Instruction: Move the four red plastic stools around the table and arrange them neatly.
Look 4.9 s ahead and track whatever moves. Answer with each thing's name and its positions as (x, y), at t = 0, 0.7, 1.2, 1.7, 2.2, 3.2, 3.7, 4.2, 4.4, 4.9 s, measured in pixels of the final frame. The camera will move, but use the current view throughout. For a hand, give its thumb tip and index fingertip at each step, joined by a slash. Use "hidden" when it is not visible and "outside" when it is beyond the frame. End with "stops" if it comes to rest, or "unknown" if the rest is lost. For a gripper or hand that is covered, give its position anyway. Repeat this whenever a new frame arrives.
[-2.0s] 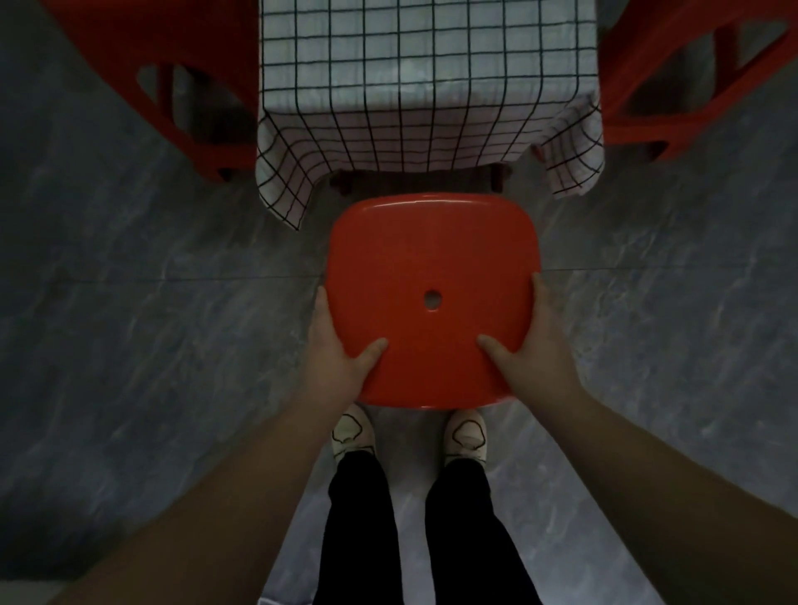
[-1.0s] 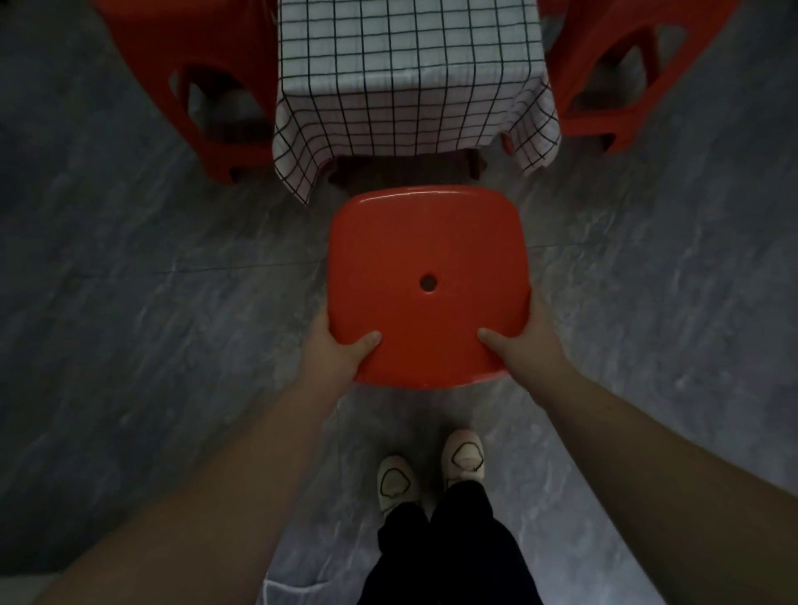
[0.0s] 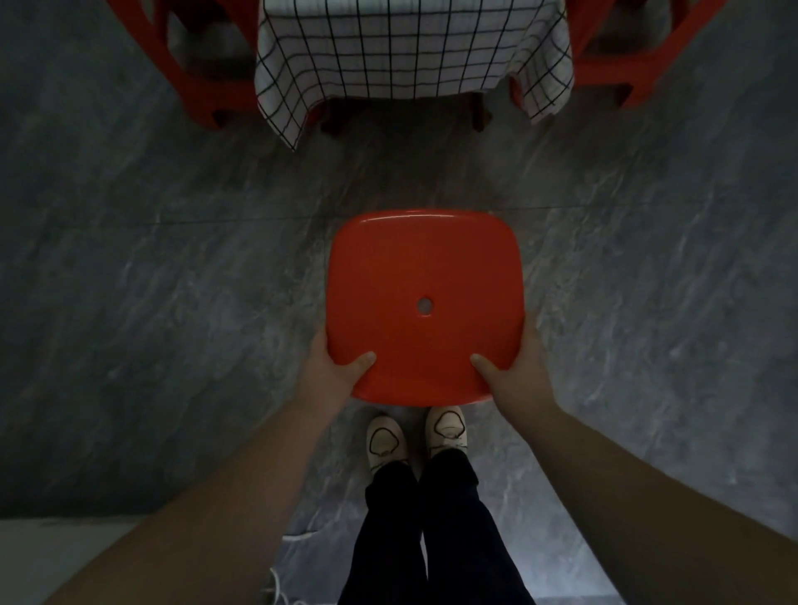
plain red plastic stool: (425, 307) (424, 300) (453, 357) stops
left hand: (376, 351)/(341, 315) (321, 426)/(282, 332) unknown
right hand: (473, 354)/(514, 303) (573, 396)/(553, 296) unknown

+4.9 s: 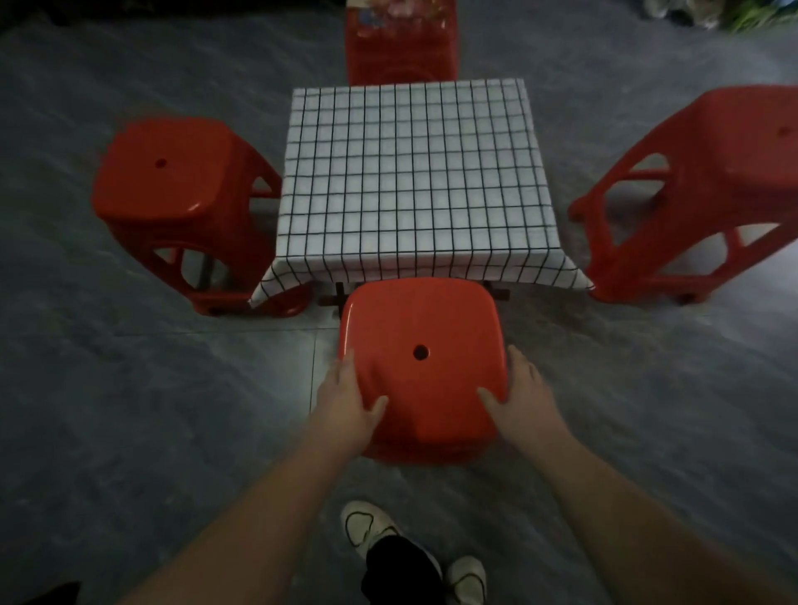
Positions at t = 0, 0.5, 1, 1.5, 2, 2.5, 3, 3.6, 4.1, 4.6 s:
plain red plastic stool: (421, 359) (421, 365) (427, 430) (424, 475) (426, 484) (447, 513) stops
left hand: (388, 398)/(353, 344) (390, 399)/(339, 347) (391, 488)/(336, 424) (388, 552)/(333, 483) (385, 564)/(330, 494) outside/(307, 521) outside outside outside outside
right hand: (476, 390)/(511, 345) (459, 394)/(512, 343) (471, 483)/(523, 420) (472, 545)/(531, 480) (473, 556)/(531, 491) outside/(509, 540) unknown

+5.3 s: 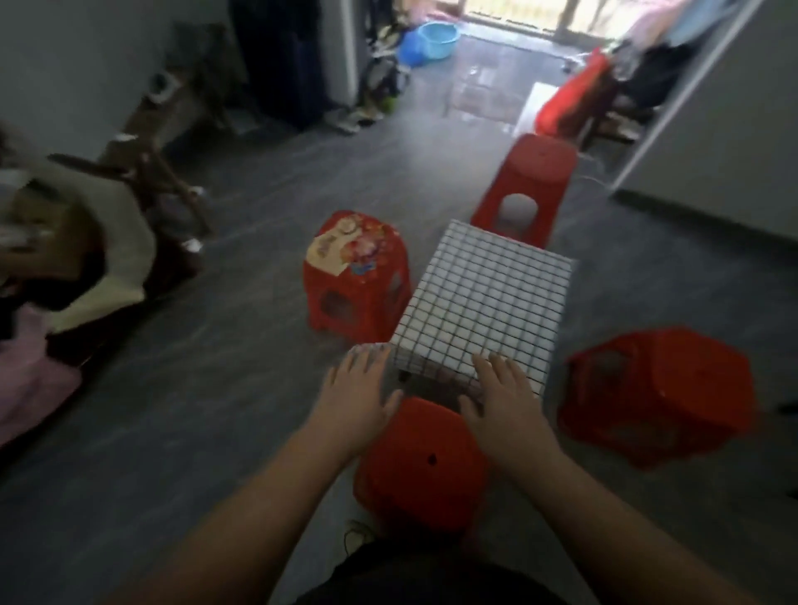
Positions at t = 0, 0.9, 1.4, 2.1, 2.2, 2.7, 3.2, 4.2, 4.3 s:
plain red plastic stool: (424, 464) (424, 464) (431, 460) (410, 515) (406, 523) (396, 542) (375, 523) stops
left hand: (399, 387)/(382, 340) (401, 477)/(394, 441) (398, 470)/(383, 428) (369, 536)/(355, 486) (365, 548)/(350, 497) (354, 577)/(340, 522) (335, 595)/(333, 544) outside outside
right hand: (461, 392)/(478, 349) (453, 510)/(480, 487) (447, 492)/(482, 477) (423, 565)/(458, 544) (419, 576)/(455, 553) (410, 602)/(446, 575) outside/(437, 597) outside outside

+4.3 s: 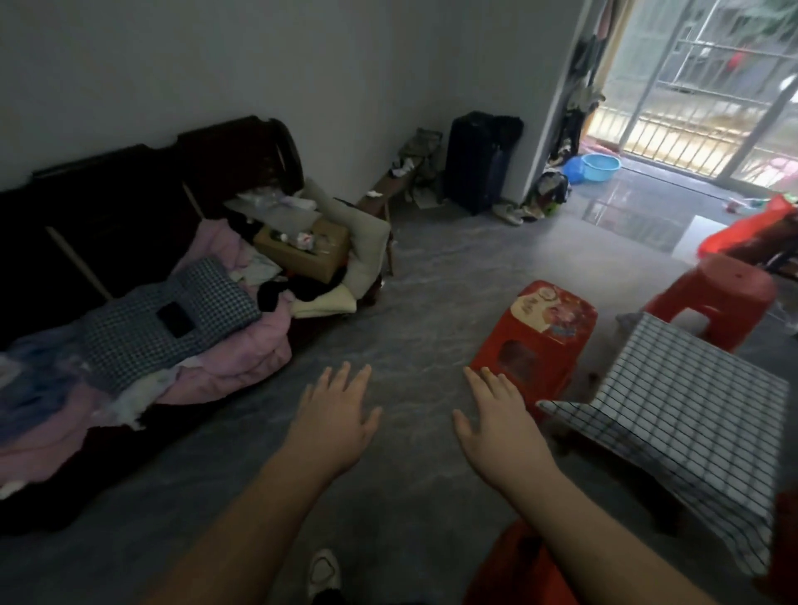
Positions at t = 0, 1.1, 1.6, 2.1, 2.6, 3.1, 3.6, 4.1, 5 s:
red stool with floral seat: (542, 334) (542, 334) (542, 334) (542, 334) (542, 334) (542, 334) (542, 334) (543, 332) (505, 307)
left hand: (379, 403)/(365, 358) (407, 179)/(399, 165) (422, 142)/(422, 132) (491, 132)/(502, 125) (562, 154)/(580, 150) (597, 197)/(616, 205) (562, 274)/(584, 280) (544, 294)/(570, 295) (507, 273)/(532, 275)
right hand: (454, 408)/(469, 364) (452, 178)/(466, 164) (454, 146)/(469, 138) (510, 151)/(532, 149) (573, 175)/(595, 181) (584, 210)/(599, 224) (547, 290)/(556, 305) (530, 312)/(541, 330) (492, 288)/(501, 303)

